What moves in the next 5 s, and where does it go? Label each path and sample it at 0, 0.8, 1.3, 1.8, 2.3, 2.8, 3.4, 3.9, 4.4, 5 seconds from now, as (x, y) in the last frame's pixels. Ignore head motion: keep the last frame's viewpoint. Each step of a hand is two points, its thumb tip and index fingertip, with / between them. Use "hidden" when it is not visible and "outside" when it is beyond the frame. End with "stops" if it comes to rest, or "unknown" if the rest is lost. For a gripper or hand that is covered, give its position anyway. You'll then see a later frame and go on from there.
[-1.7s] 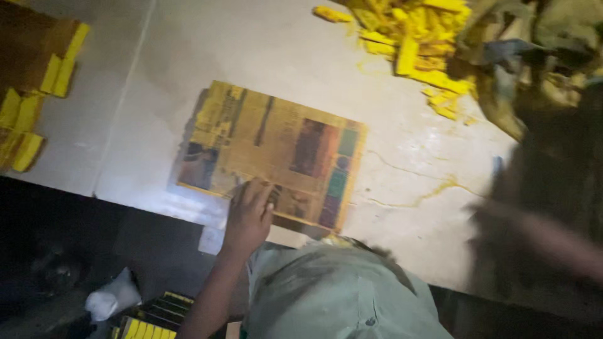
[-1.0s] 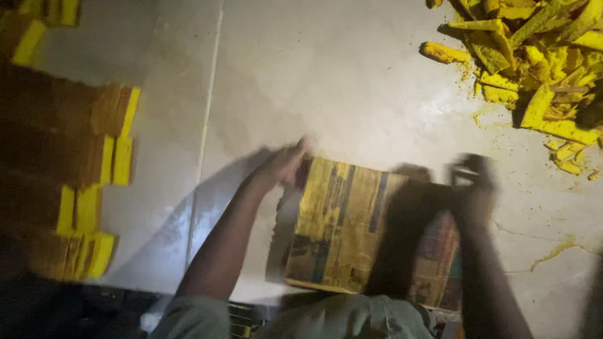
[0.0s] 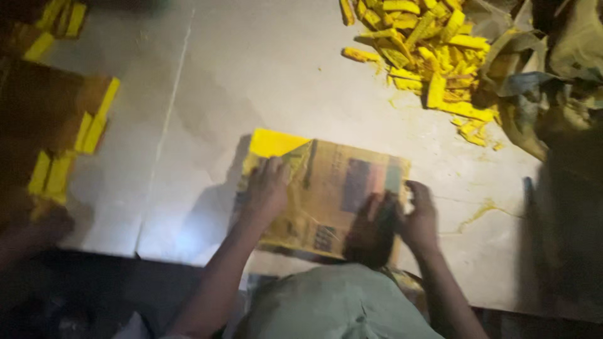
newspaper sheet: (330, 200) (319, 219) (310, 217) (312, 230) (416, 262) hidden hidden hidden hidden hidden
large yellow cake slab with brown crust: (323, 196) (323, 196) (323, 196) (323, 196) (323, 196) (323, 196) (330, 194) (324, 151) stops
left hand: (287, 181)/(285, 168) (272, 204)/(265, 189) (255, 170)/(251, 166) (273, 241)/(276, 233) (301, 306)/(292, 284) (223, 234)/(218, 219) (272, 203)/(299, 194) (242, 168)/(229, 152) (423, 292)/(426, 263) (229, 165)/(225, 149)
right hand: (393, 198)/(405, 179) (507, 111)/(514, 90) (402, 198)/(405, 184) (345, 225)/(338, 194) (474, 246)/(457, 227) (427, 237)/(426, 224) (418, 221)/(406, 230) (383, 256)/(379, 251) (406, 307)/(397, 294) (412, 162)/(426, 144)

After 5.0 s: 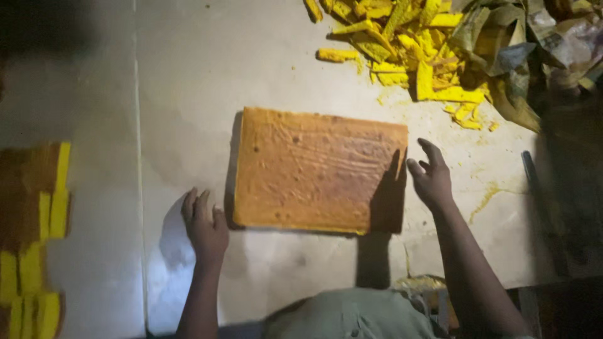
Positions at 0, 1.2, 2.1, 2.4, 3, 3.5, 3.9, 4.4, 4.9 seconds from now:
large yellow cake slab with brown crust: (320, 171) (325, 224) (330, 224) stops
long knife: (539, 202) (539, 215) (337, 207) (338, 207) (339, 213) (337, 244) (345, 315) (307, 204) (289, 187)
left hand: (219, 206)/(210, 191) (256, 254)/(235, 233) (274, 284)/(248, 236) (284, 287)/(264, 239) (321, 279)/(319, 242) (314, 265)/(320, 234) (324, 280)/(322, 239) (281, 288)/(260, 246) (269, 275)/(266, 245)
right hand: (410, 161)/(420, 139) (532, 245)/(538, 243) (323, 234)/(341, 214) (319, 237)/(332, 217) (324, 240)/(337, 226) (325, 250)/(340, 231) (347, 329)/(352, 299) (309, 250)/(321, 227) (292, 241)/(303, 218)

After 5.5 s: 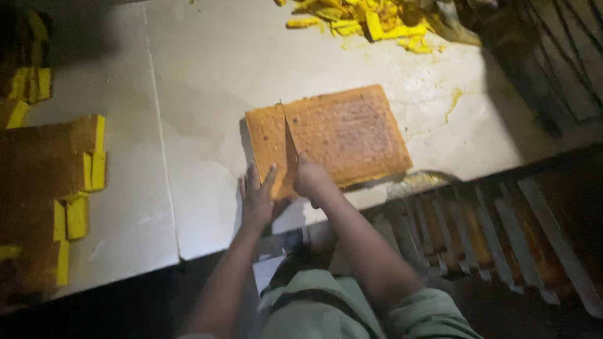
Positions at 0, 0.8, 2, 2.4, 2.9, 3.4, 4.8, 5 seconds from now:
large yellow cake slab with brown crust: (327, 140) (327, 140) (327, 140) (327, 140) (325, 144) (440, 98) (443, 102) (443, 102)
long knife: (291, 137) (353, 156) (358, 123) (379, 192) (408, 208) (433, 160) (354, 190) (344, 158)
rectangular cake strip: hidden hidden hidden hidden hidden (388, 120) (307, 187) (306, 188)
left hand: (297, 198)/(275, 159) (294, 205)/(273, 166) (368, 180)/(356, 141) (370, 182)/(360, 141) (282, 166)/(269, 141) (382, 114)/(382, 85) (351, 189)/(338, 151) (348, 176)/(339, 152)
right hand: (301, 179)/(304, 167) (362, 204)/(368, 182) (361, 161)/(360, 148) (393, 221)/(392, 208) (395, 253)/(407, 237) (409, 199)/(415, 195) (375, 236)/(376, 213) (362, 203)/(365, 185)

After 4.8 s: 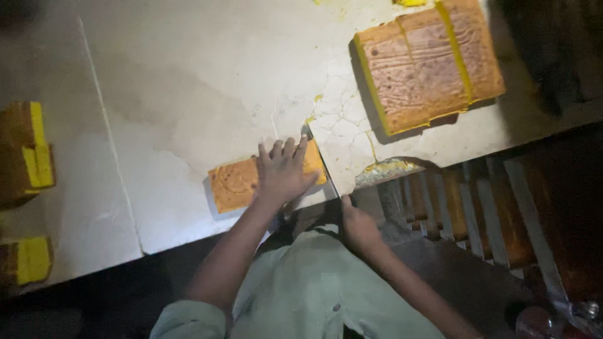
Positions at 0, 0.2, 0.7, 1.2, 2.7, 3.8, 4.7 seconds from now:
long knife: (327, 169) (315, 137) (326, 178) (384, 182) (280, 132) (296, 189) (274, 207)
rectangular cake strip: (268, 177) (267, 177) (266, 179) (268, 178) (253, 147) (253, 142) (192, 69)
short yellow cake trimming: hidden hidden (321, 161) (312, 72) outside stops
left hand: (318, 175)/(303, 134) (316, 160)/(306, 134) (316, 166)/(305, 135) (320, 157)/(319, 136) (266, 115)/(254, 85) (275, 166)/(266, 140) (214, 114)/(200, 82)
right hand: (347, 218)/(349, 194) (332, 186)/(337, 167) (343, 236)/(345, 211) (376, 229)/(390, 210) (293, 179)/(293, 160) (313, 241)/(316, 223) (336, 204)/(326, 185)

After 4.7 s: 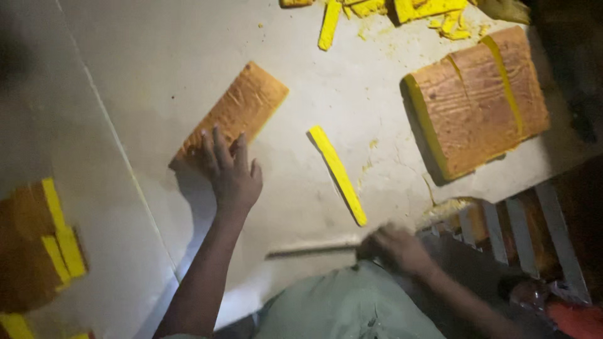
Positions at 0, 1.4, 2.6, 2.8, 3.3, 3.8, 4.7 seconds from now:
long knife: (320, 250) (378, 214) (373, 199) (395, 241) (373, 206) (357, 182) (370, 218)
rectangular cake strip: (231, 121) (340, 237) stops
left hand: (255, 164)/(241, 134) (368, 236)/(360, 197) (375, 213)/(361, 190) (375, 214)/(361, 192) (371, 213)/(356, 189) (364, 210)/(350, 188) (362, 217)/(347, 193)
right hand: (386, 243)/(372, 224) (402, 261)/(401, 240) (402, 266)/(399, 234) (422, 300)/(416, 264) (407, 273)/(399, 238) (382, 246)/(381, 212) (396, 268)/(392, 246)

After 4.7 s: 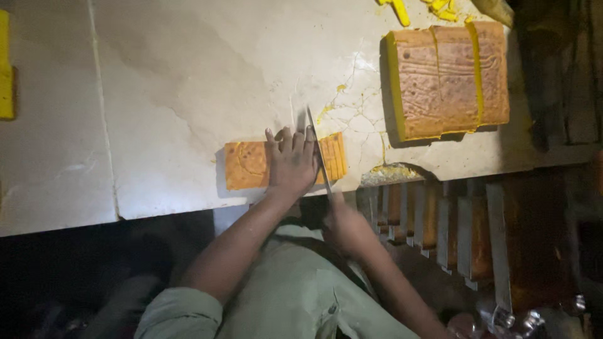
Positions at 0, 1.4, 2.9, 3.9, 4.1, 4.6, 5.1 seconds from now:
long knife: (321, 158) (322, 182) (313, 190) (287, 120) (312, 195) (281, 126) (288, 141)
left hand: (314, 157)/(306, 129) (307, 158)/(298, 129) (299, 157)/(288, 129) (288, 153)/(277, 124) (289, 158)/(279, 129) (282, 155)/(273, 128) (281, 154)/(270, 126)
right hand: (333, 210)/(336, 192) (331, 239)/(333, 206) (317, 243)/(321, 217) (299, 199)/(309, 166) (312, 246)/(319, 225) (290, 201)/(298, 171) (296, 210)/(307, 176)

